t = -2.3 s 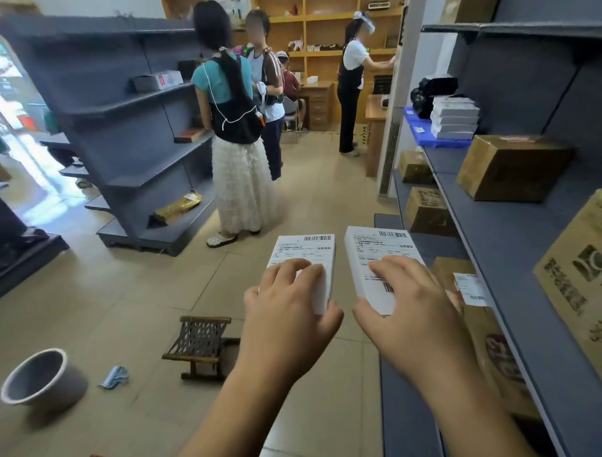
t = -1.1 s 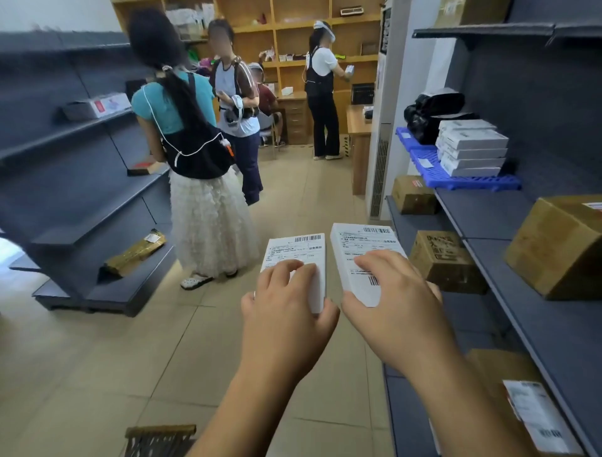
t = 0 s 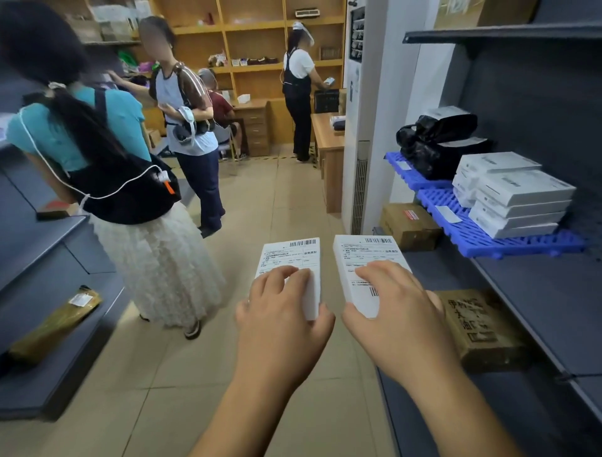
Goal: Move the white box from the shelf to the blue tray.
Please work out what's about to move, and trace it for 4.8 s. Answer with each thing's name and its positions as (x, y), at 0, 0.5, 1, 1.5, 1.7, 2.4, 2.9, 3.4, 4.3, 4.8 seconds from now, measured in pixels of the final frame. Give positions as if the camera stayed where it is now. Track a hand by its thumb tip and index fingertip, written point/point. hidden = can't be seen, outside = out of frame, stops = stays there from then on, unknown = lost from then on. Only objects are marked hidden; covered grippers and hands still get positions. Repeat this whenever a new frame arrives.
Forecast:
white box with shipping label: (288, 277) (302, 213) (290, 176) (329, 154) (349, 142) (439, 130) (489, 145) (507, 146) (503, 151) (500, 149)
white box with shipping label: (373, 275) (362, 209) (340, 174) (376, 160) (398, 149) (483, 141) (534, 169) (548, 172) (525, 172) (526, 176)
left hand: (323, 305)/(311, 277) (331, 222)/(322, 209) (306, 179)/(302, 169) (339, 155)/(340, 150) (361, 143)/(360, 139) (438, 133)/(443, 125) (481, 142)/(496, 134) (497, 142)/(515, 136) (497, 135)/(514, 132) (495, 124)/(509, 124)
right hand: (349, 301)/(357, 267) (349, 212)/(350, 197) (318, 169)/(326, 158) (352, 152)/(361, 143) (373, 141)/(384, 132) (443, 124)/(463, 119) (488, 140)/(516, 136) (505, 139)/(533, 137) (505, 122)/(525, 135) (518, 126)/(537, 136)

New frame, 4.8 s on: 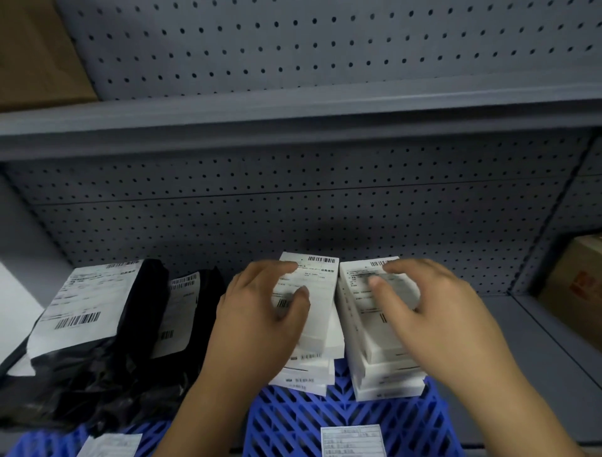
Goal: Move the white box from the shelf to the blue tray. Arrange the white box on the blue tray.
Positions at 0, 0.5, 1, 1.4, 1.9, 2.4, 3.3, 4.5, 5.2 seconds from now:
white box with shipping label: (384, 307) (394, 305) (394, 305) (394, 305) (392, 305) (391, 304) (394, 310) (396, 313) (395, 308)
stack of white boxes: (386, 379) (386, 379) (386, 379) (385, 382) (390, 387) (389, 384) (392, 391) (391, 395) (401, 398)
left hand: (305, 288)/(300, 265) (235, 275)/(256, 265) (224, 298)/(256, 290) (242, 318)/(282, 309) (250, 329)/(281, 315) (254, 331)/(283, 317) (257, 327)/(290, 314) (263, 335)/(295, 317) (259, 340)/(292, 323)
right hand: (373, 277)/(381, 265) (437, 271)/(429, 286) (469, 310)/(433, 311) (456, 325)/(414, 316) (451, 331)/(410, 319) (435, 335)/(404, 320) (442, 338)/(411, 321) (446, 342)/(408, 322) (447, 331)/(404, 314)

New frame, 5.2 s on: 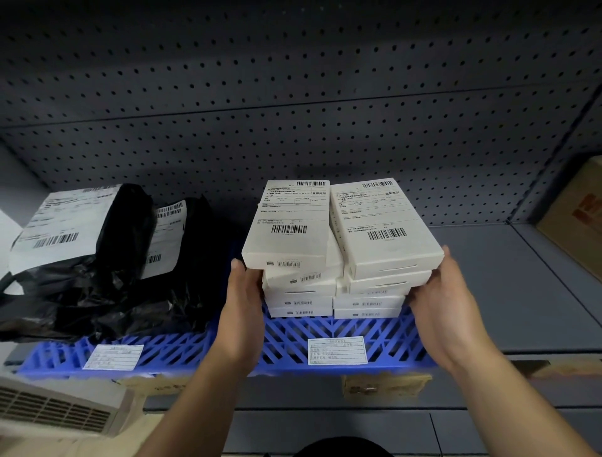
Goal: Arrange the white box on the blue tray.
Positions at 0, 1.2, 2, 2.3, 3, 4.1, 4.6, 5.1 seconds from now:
white box with shipping label: (385, 227) (382, 234) (378, 231) (377, 226) (377, 223) (379, 220) (376, 207) (376, 207)
left hand: (244, 259)/(279, 245) (236, 237)/(277, 230) (235, 232)/(252, 216) (238, 234)/(261, 218) (243, 240)/(269, 223) (243, 250)/(264, 231) (238, 280)/(258, 255) (224, 337)/(248, 301)
right hand: (436, 248)/(394, 235) (438, 256)/(399, 241) (369, 293)/(402, 230) (368, 285)/(400, 222) (419, 253)/(422, 215) (418, 255)/(421, 216) (417, 310)/(428, 266) (455, 380)/(448, 309)

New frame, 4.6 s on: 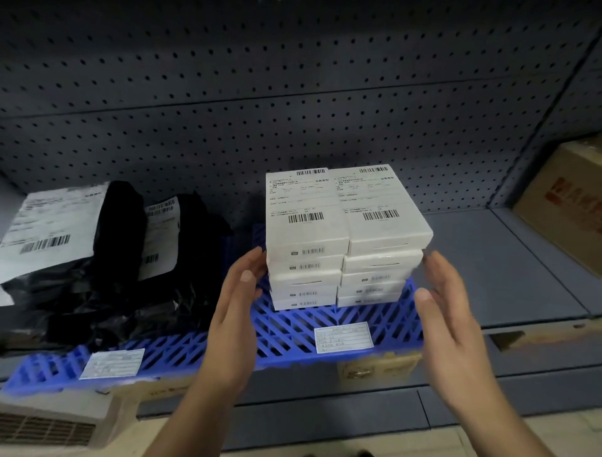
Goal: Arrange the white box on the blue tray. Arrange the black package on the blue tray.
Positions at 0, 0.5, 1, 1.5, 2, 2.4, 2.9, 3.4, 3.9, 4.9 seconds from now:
black plastic package with label: (66, 242) (66, 242) (66, 242) (66, 242) (66, 242) (66, 242) (66, 242) (90, 246) (92, 246) (99, 233)
pile of black plastic packages: (108, 302) (108, 302) (108, 302) (108, 302) (108, 302) (108, 302) (98, 298) (97, 300) (88, 304) (73, 296)
left hand: (248, 274)/(264, 249) (243, 331)/(261, 295) (192, 451)/(210, 386) outside outside outside outside outside/(43, 266) (3, 272)/(58, 271) (11, 262)/(67, 256)
right hand: (426, 292)/(431, 250) (471, 352)/(455, 288) (477, 438)/(433, 341) (219, 411)/(233, 339) (136, 367)/(159, 300) (176, 283)/(193, 249) (209, 270)/(188, 249) (192, 279)/(173, 267) (157, 269)/(175, 259) (133, 257)/(192, 248)

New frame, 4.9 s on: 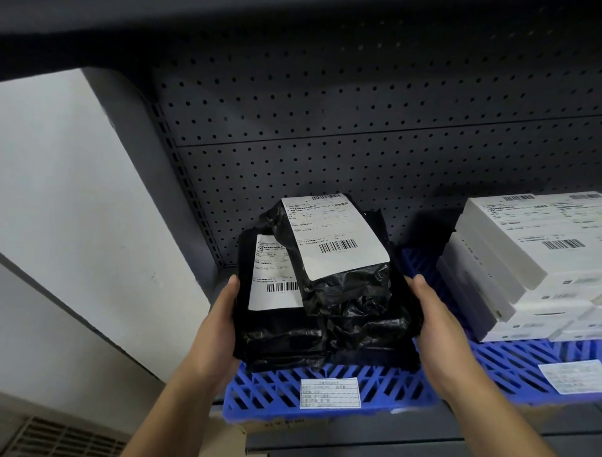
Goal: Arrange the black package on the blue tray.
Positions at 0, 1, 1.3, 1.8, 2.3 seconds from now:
black plastic package with label: (336, 253) (336, 253) (337, 253) (347, 248) (364, 252)
pile of black plastic packages: (325, 318) (335, 329) stops
left hand: (242, 280)/(275, 275) (242, 236)/(251, 210) (275, 228)/(290, 209) (299, 216)/(320, 201) (324, 223)/(342, 206)
right hand: (422, 280)/(399, 272) (434, 212)/(393, 205) (411, 207)/(372, 200) (423, 203)/(384, 190) (435, 212)/(397, 203)

